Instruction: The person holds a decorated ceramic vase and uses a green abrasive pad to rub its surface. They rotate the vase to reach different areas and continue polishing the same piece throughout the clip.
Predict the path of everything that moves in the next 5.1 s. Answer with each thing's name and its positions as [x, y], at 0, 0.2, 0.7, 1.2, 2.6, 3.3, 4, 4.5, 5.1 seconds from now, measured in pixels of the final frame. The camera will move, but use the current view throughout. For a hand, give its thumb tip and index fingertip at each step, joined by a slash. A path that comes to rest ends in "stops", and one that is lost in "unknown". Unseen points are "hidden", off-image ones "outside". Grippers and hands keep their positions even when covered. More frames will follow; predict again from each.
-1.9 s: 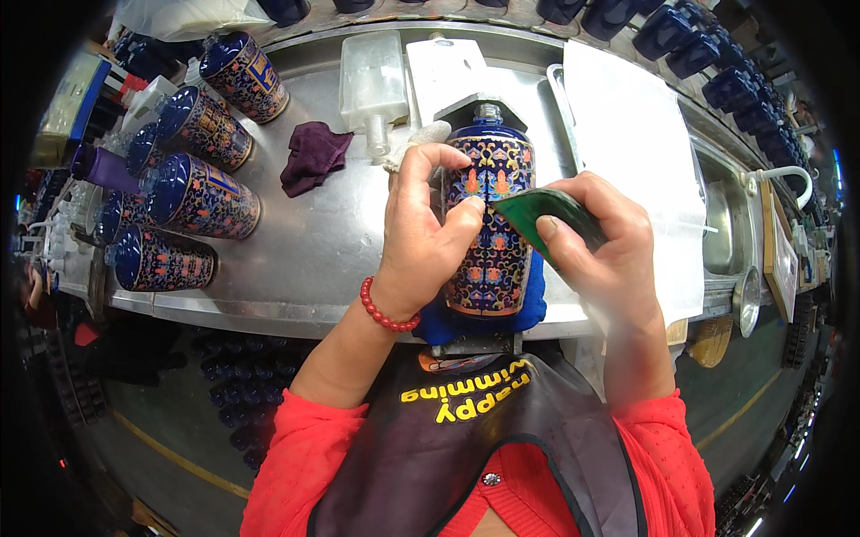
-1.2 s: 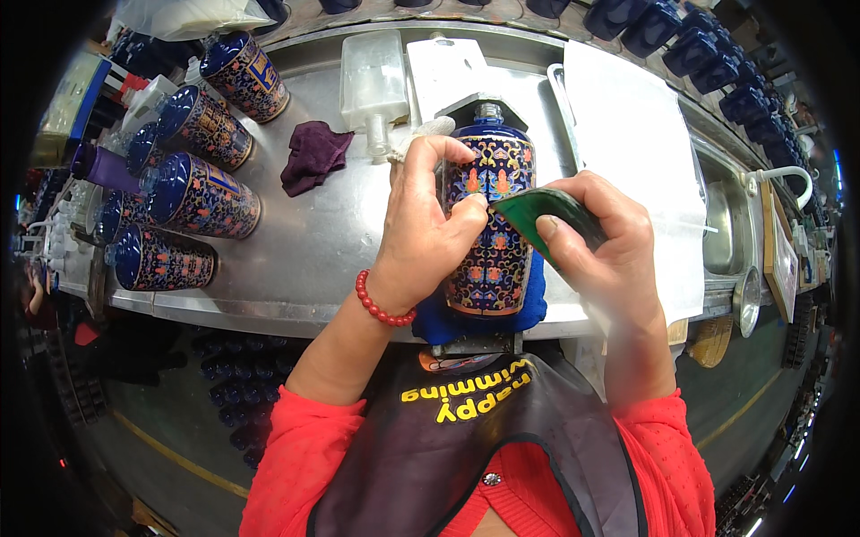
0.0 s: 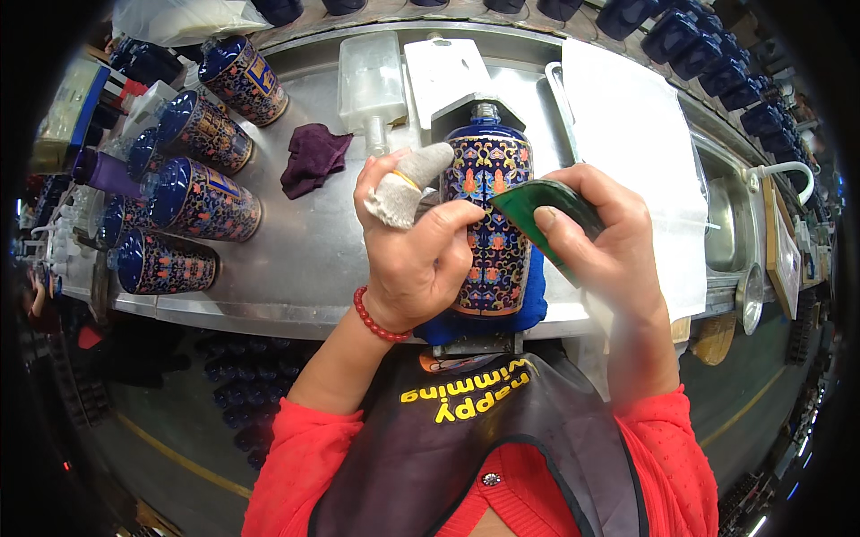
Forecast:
left hand: [452, 230]/[475, 208] [456, 240]/[483, 211] [456, 246]/[481, 214] [458, 239]/[478, 211] [458, 244]/[481, 217] [455, 242]/[477, 211] [454, 239]/[477, 212] [449, 240]/[471, 213] [462, 260]/[455, 208]

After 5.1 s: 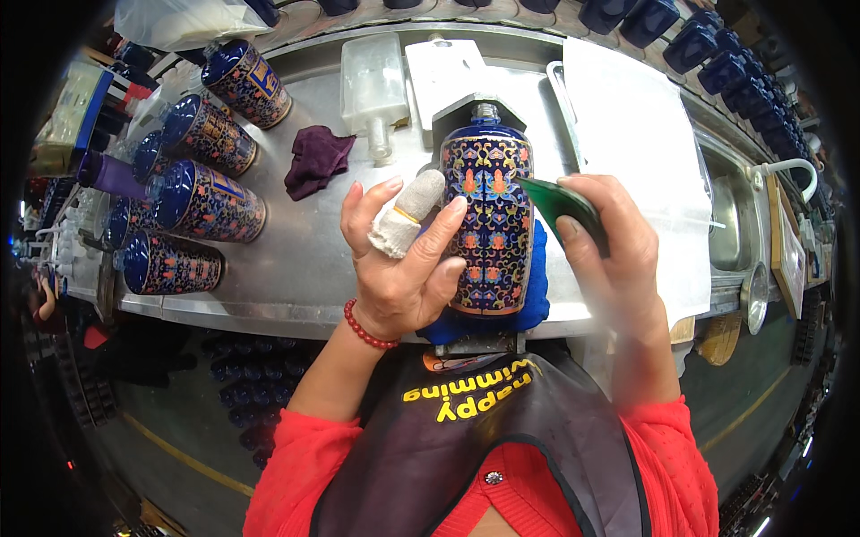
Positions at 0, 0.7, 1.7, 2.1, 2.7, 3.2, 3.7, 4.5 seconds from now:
green abrasive pad: [562, 215] hidden hidden hidden [552, 239] [553, 239] [546, 201] [546, 196]
left hand: [463, 260]/[456, 208] [489, 297]/[470, 208] [486, 266]/[478, 202] [478, 250]/[473, 202] [467, 205]/[475, 187] [469, 207]/[475, 188] [466, 209]/[460, 189] [467, 210]/[464, 191]
right hand: [568, 220]/[557, 185] [532, 261]/[499, 210] [552, 249]/[526, 189] [555, 241]/[533, 185] [553, 227]/[553, 197] [551, 227]/[550, 199] [541, 197]/[534, 167] [534, 190]/[519, 160]

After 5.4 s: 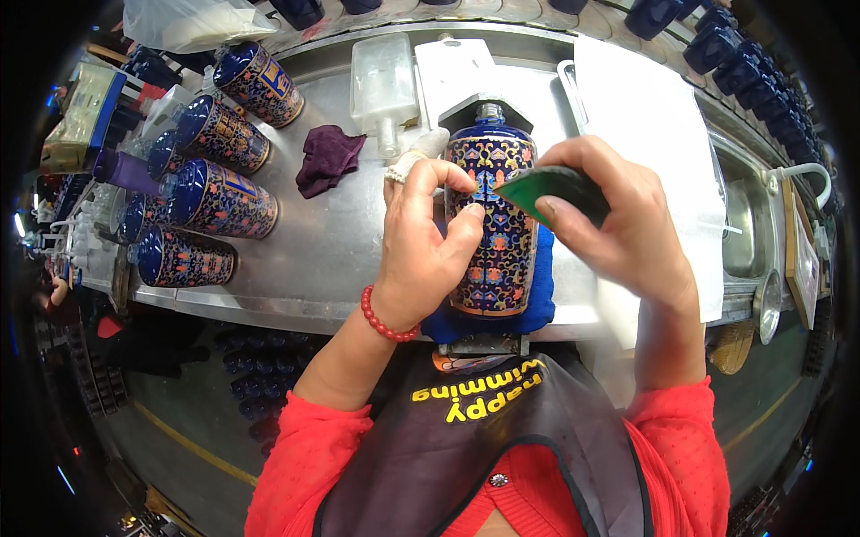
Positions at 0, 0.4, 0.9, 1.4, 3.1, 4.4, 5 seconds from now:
green abrasive pad: [550, 196] [532, 228] stops
left hand: [469, 212]/[464, 189] [475, 215]/[459, 175] [478, 213]/[459, 169] [477, 211]/[457, 170] [476, 205]/[459, 163] stops
right hand: [547, 203]/[545, 169] [541, 257]/[532, 229] [540, 256]/[528, 232] [537, 252]/[530, 231] [545, 240]/[521, 224] [541, 244]/[521, 227] [541, 245]/[517, 230]

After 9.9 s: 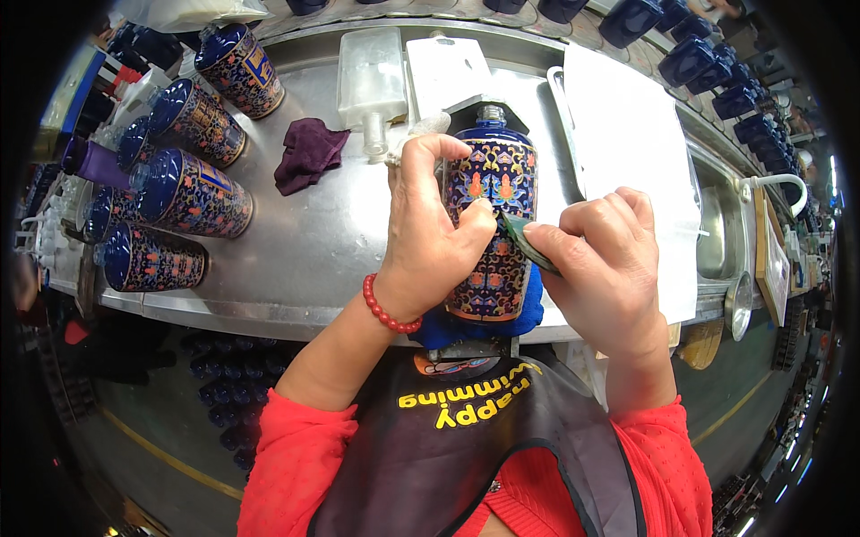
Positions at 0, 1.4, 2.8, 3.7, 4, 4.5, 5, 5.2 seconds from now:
green abrasive pad: [532, 239] [527, 237] [529, 235] [557, 224] stops
left hand: [474, 204]/[456, 150] [476, 210]/[458, 157] [478, 208]/[457, 157] [463, 208]/[444, 170] [465, 237]/[476, 195] [474, 261]/[477, 216] [468, 252]/[468, 206] [466, 253]/[471, 206]
right hand: [544, 256]/[536, 234] [537, 257]/[525, 236] [542, 252]/[529, 231] [540, 256]/[510, 210] [553, 251]/[521, 205] [550, 259]/[518, 212] [534, 254]/[508, 212] [533, 251]/[509, 212]

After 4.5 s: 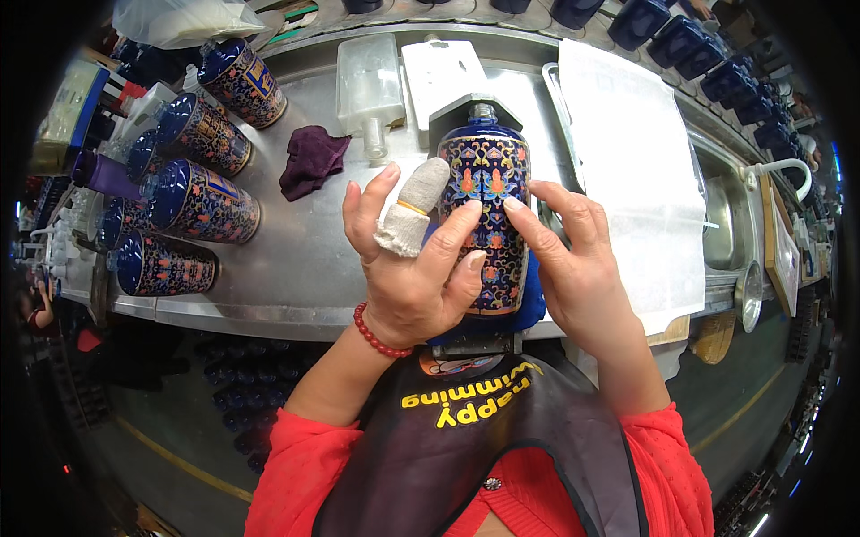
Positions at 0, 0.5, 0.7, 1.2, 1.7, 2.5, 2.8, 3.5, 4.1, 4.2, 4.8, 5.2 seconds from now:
left hand: [472, 256]/[473, 212] [465, 248]/[463, 202] [464, 249]/[466, 203] [463, 248]/[470, 203] [473, 252]/[476, 212] [458, 222]/[457, 186] [463, 197]/[441, 159] [469, 200]/[447, 158] [498, 274]/[457, 159] [498, 270]/[456, 154] [483, 269]/[437, 158] [478, 323]/[426, 216]
right hand: [548, 253]/[512, 206] [532, 248]/[502, 207] [530, 245]/[503, 206] [529, 240]/[500, 204] [545, 238]/[507, 199] [545, 243]/[511, 202] [517, 212]/[526, 182] [498, 206]/[527, 175] [503, 228]/[509, 164] [504, 224]/[509, 159] [499, 224]/[513, 152] [494, 268]/[513, 194]

